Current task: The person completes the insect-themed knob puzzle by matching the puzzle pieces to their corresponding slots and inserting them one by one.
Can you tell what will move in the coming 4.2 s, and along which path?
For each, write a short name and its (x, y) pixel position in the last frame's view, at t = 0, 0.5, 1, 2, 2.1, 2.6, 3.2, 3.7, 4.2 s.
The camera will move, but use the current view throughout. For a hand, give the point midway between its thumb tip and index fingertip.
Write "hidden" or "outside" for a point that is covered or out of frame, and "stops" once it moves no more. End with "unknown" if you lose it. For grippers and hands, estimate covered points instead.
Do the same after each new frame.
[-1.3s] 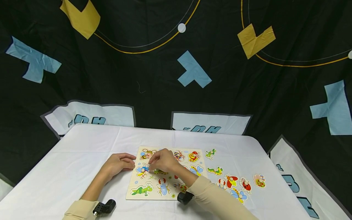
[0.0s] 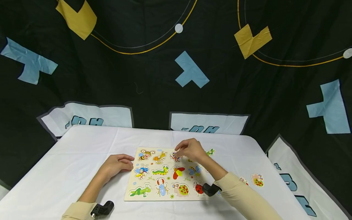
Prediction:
right hand: (172, 152) (185, 151) (196, 152) (208, 163) (208, 164) (208, 167) stops

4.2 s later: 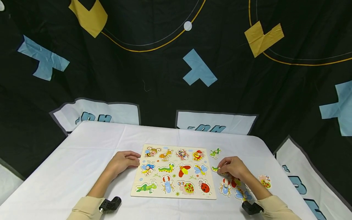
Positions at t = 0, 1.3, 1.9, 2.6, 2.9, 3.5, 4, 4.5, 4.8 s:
green caterpillar puzzle piece: (219, 170) (211, 166) (207, 165) (200, 164) (197, 164) (189, 165) (183, 166) (176, 167) (172, 168)
right hand: (214, 169) (206, 163) (202, 163) (196, 162) (192, 162) (185, 164) (179, 165) (172, 166) (168, 166)

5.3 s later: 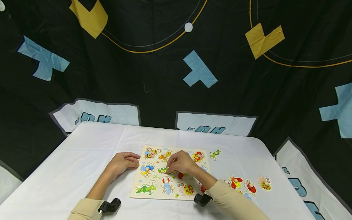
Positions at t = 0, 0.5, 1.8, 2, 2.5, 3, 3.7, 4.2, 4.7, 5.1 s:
right hand: (164, 169) (162, 170) (161, 170) (161, 169) (164, 166) (174, 162) (190, 161) (204, 161) (213, 165) (218, 167)

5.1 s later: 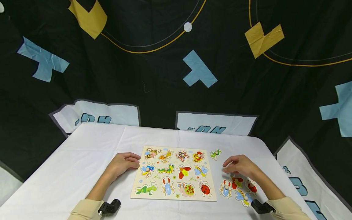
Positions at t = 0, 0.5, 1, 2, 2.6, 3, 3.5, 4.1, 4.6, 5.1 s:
red-winged yellow insect puzzle piece: (237, 183) (237, 183) (237, 183) (237, 183) (237, 183) (236, 182) (234, 179) (228, 174) (223, 171) (217, 169)
right hand: (218, 167) (225, 171) (229, 176) (230, 181) (230, 180) (230, 180) (228, 176) (222, 172) (217, 168) (212, 166)

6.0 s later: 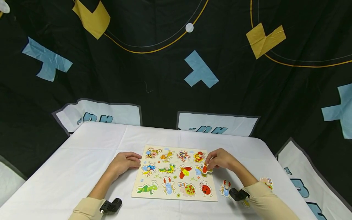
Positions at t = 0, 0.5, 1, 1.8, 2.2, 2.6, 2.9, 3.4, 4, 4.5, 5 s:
red-winged yellow insect puzzle piece: (207, 168) (202, 169) (196, 169) (187, 171) stops
right hand: (203, 165) (197, 166) (191, 166) (183, 168) (181, 169) (180, 169) (180, 169) (179, 170) (180, 168) (188, 164) (201, 165)

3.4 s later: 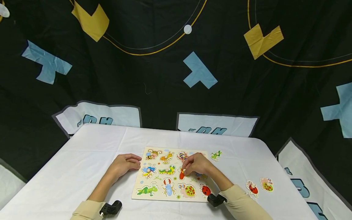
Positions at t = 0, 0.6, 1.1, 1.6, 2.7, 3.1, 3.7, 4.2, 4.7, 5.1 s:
right hand: (179, 171) (180, 169) (188, 165) (201, 165) (225, 168) (232, 175) (238, 187) (242, 196) stops

